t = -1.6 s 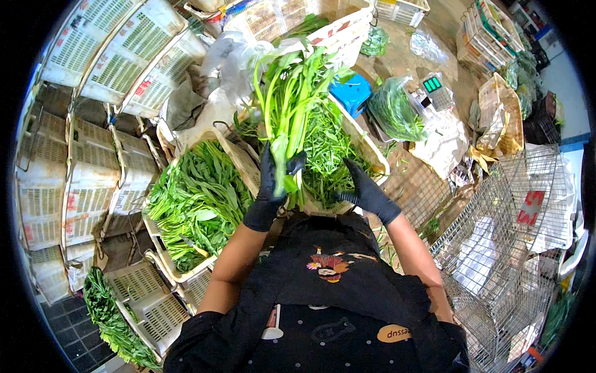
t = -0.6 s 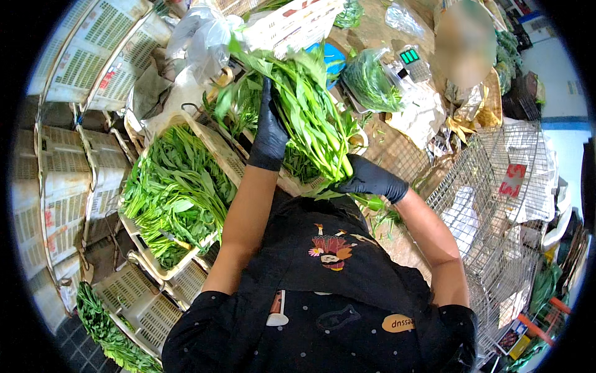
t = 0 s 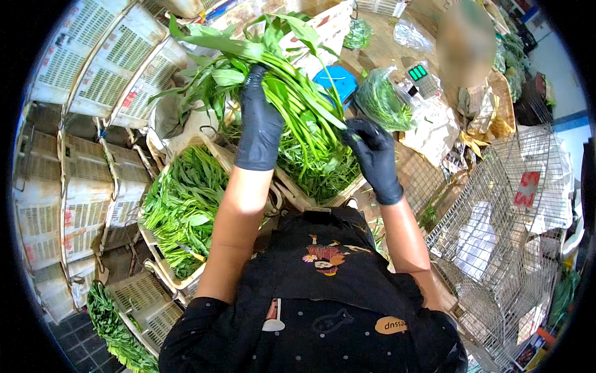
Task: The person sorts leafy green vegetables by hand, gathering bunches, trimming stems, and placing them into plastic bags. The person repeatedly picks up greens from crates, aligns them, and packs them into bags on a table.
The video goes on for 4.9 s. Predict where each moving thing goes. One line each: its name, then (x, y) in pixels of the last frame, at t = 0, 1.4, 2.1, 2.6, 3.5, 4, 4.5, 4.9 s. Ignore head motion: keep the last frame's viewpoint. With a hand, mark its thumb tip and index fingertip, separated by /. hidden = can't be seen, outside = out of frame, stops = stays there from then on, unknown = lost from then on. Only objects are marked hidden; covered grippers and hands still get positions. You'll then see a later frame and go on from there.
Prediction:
bunch of long-stemmed leafy greens: (279, 93) (314, 106) (299, 108) (269, 87) (286, 121) (276, 131) (289, 145) (289, 139)
left hand: (259, 66)/(270, 58) (285, 92)/(299, 85) (257, 94)/(266, 81) (258, 121)/(256, 105) (258, 128)/(264, 119) (284, 152)/(287, 136) (293, 164)/(302, 152) (280, 168)/(290, 160)
right hand: (345, 139)/(345, 129) (341, 162)/(337, 111) (347, 110)/(339, 96) (301, 130)/(307, 107) (340, 81)/(338, 72) (308, 137)/(302, 113) (314, 141)/(310, 122) (415, 73)/(409, 65)

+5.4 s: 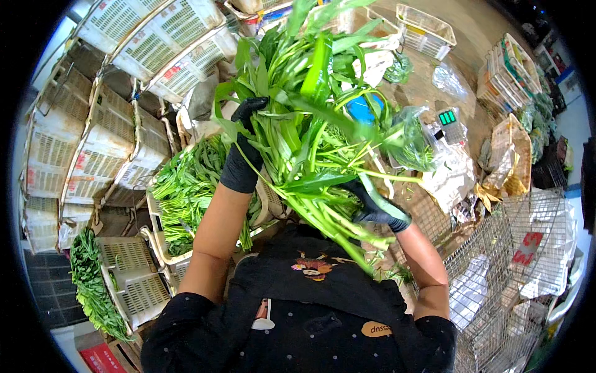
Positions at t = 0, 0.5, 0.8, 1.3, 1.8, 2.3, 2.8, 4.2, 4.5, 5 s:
bunch of long-stemmed leafy greens: (303, 131) (295, 119) (297, 121) (286, 127) (288, 140) (266, 149) (285, 152) (298, 148) (291, 157) (309, 133)
left hand: (255, 111)/(262, 104) (261, 113)/(269, 109) (265, 115)/(271, 111) (263, 121)/(270, 118) (258, 136)/(265, 133) (251, 142)/(258, 139) (255, 142)/(264, 140) (264, 131)/(273, 131) (281, 130)/(284, 126) (285, 185)/(285, 162)
right hand: (354, 209)/(347, 181) (365, 120)/(360, 103) (333, 115)/(331, 108) (303, 140)/(305, 124) (342, 128)/(341, 110) (390, 155)/(391, 144) (323, 187)/(315, 160) (331, 218)/(316, 186) (299, 223)/(292, 189) (303, 175)/(301, 152)

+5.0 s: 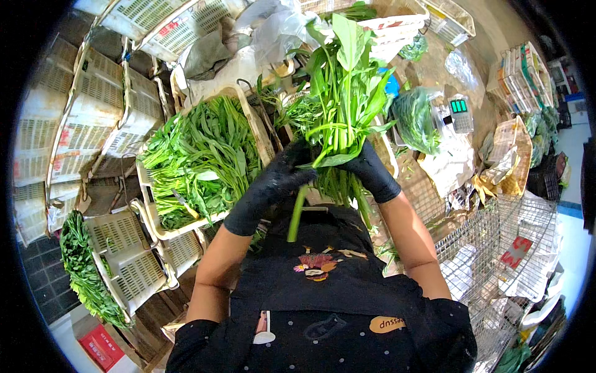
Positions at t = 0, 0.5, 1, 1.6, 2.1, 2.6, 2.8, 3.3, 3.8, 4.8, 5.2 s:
bunch of long-stemmed leafy greens: (343, 112) (338, 113) (342, 123) (359, 124) (356, 123) (351, 124) (357, 121) (358, 118) (343, 113) (346, 139) (311, 170)
left hand: (311, 171)/(309, 140) (339, 184)/(337, 158) (327, 176)/(332, 159) (330, 159)/(336, 148) (330, 170)/(330, 144) (340, 169)/(338, 139) (345, 172)/(343, 140) (342, 173)/(339, 137) (316, 160)/(309, 121) (323, 144)/(322, 123) (302, 179)/(301, 164)
right hand: (332, 161)/(329, 132) (315, 147)/(323, 119) (371, 127)/(372, 108) (340, 200)/(334, 187) (387, 139)/(392, 124) (376, 183)/(379, 168) (382, 182)/(376, 176) (371, 157)/(372, 153) (398, 215)/(405, 193) (327, 191)/(328, 167) (377, 166)/(362, 158)

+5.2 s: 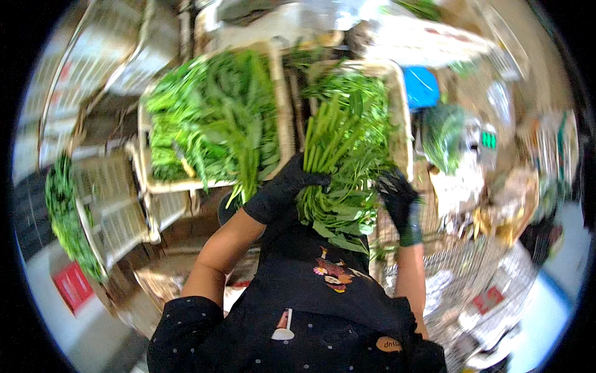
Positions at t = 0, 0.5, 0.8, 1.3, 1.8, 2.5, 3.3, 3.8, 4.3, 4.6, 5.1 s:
bunch of long-stemmed leafy greens: (337, 173) (192, 231) (173, 241) (192, 234) (318, 215) (312, 171) (272, 142) (402, 216) (398, 184) (391, 123) (433, 196)
small yellow-handled knife: (184, 163) (184, 163) (195, 157) (205, 130) (363, 240) hidden hidden hidden hidden hidden hidden
left hand: (325, 180)/(328, 161) (195, 261)/(186, 242) (187, 256)/(182, 251) (209, 241)/(198, 229) (338, 236)/(325, 213) (291, 194)/(286, 167) (257, 207)/(255, 148) (411, 240)/(452, 172) (423, 181)/(455, 145) (417, 131)/(420, 94) (353, 248)/(373, 250)
right hand: (404, 188)/(391, 172) (219, 157)/(217, 153) (193, 163)/(199, 155) (216, 160)/(216, 147) (360, 253)/(361, 236) (370, 188)/(378, 182) (298, 249)/(260, 98) (487, 244)/(506, 226) (537, 218)/(539, 208) (439, 236)/(461, 218) (389, 215)/(387, 189)

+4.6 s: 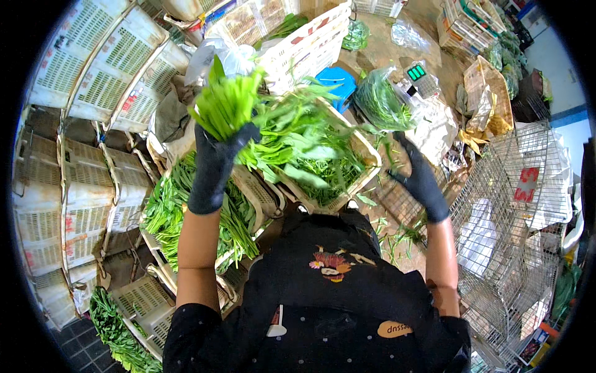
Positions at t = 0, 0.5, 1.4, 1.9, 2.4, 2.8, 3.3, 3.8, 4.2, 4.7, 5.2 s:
bunch of long-stemmed leafy greens: (265, 131) (353, 147) (413, 155) (441, 148) (462, 152) (391, 98) (382, 102) (387, 98) stops
bunch of long-stemmed leafy greens: (228, 214) (228, 214) (228, 214) (228, 214) (228, 214) (228, 214) (228, 214) (228, 214) (228, 214) (236, 212) (235, 173)
left hand: (245, 124)/(242, 106) (324, 229)/(339, 220) (351, 184)/(350, 168) (448, 78)/(452, 73) (383, 81)/(376, 70) (376, 65)/(377, 64) (376, 72)/(379, 71) (367, 91)/(363, 83) (241, 251)/(232, 254) (262, 236)/(258, 235) (279, 228)/(268, 214)
right hand: (387, 169)/(393, 141) (319, 185)/(307, 170) (401, 218)/(395, 207) (443, 183)/(436, 179) (432, 166)/(427, 166) (391, 110)/(390, 107) (400, 112)/(401, 107) (419, 122)/(417, 117) (299, 202)/(293, 198) (270, 237)/(270, 232) (252, 211)/(247, 200)

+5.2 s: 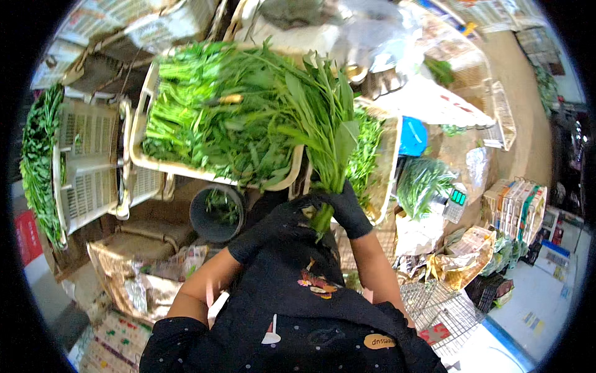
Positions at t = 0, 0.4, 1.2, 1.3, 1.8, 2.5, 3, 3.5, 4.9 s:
bunch of long-stemmed leafy greens: (324, 135) (368, 116) (435, 133) (433, 131) (434, 120) (436, 114) (437, 118) (430, 114) (445, 156)
left hand: (307, 220)/(307, 196) (345, 106)/(369, 106) (479, 148)/(480, 130) (483, 144)/(482, 124) (481, 138)/(484, 119) (500, 130)/(499, 114) (502, 136)/(501, 120) (486, 135)/(495, 118) (473, 182)/(489, 166)
right hand: (316, 194)/(316, 176) (382, 234)/(373, 204) (448, 215)/(461, 204) (461, 221)/(466, 212) (462, 229)/(480, 215) (455, 246)/(474, 225) (414, 258)/(425, 236) (441, 232)/(451, 209) (442, 226)/(437, 202)

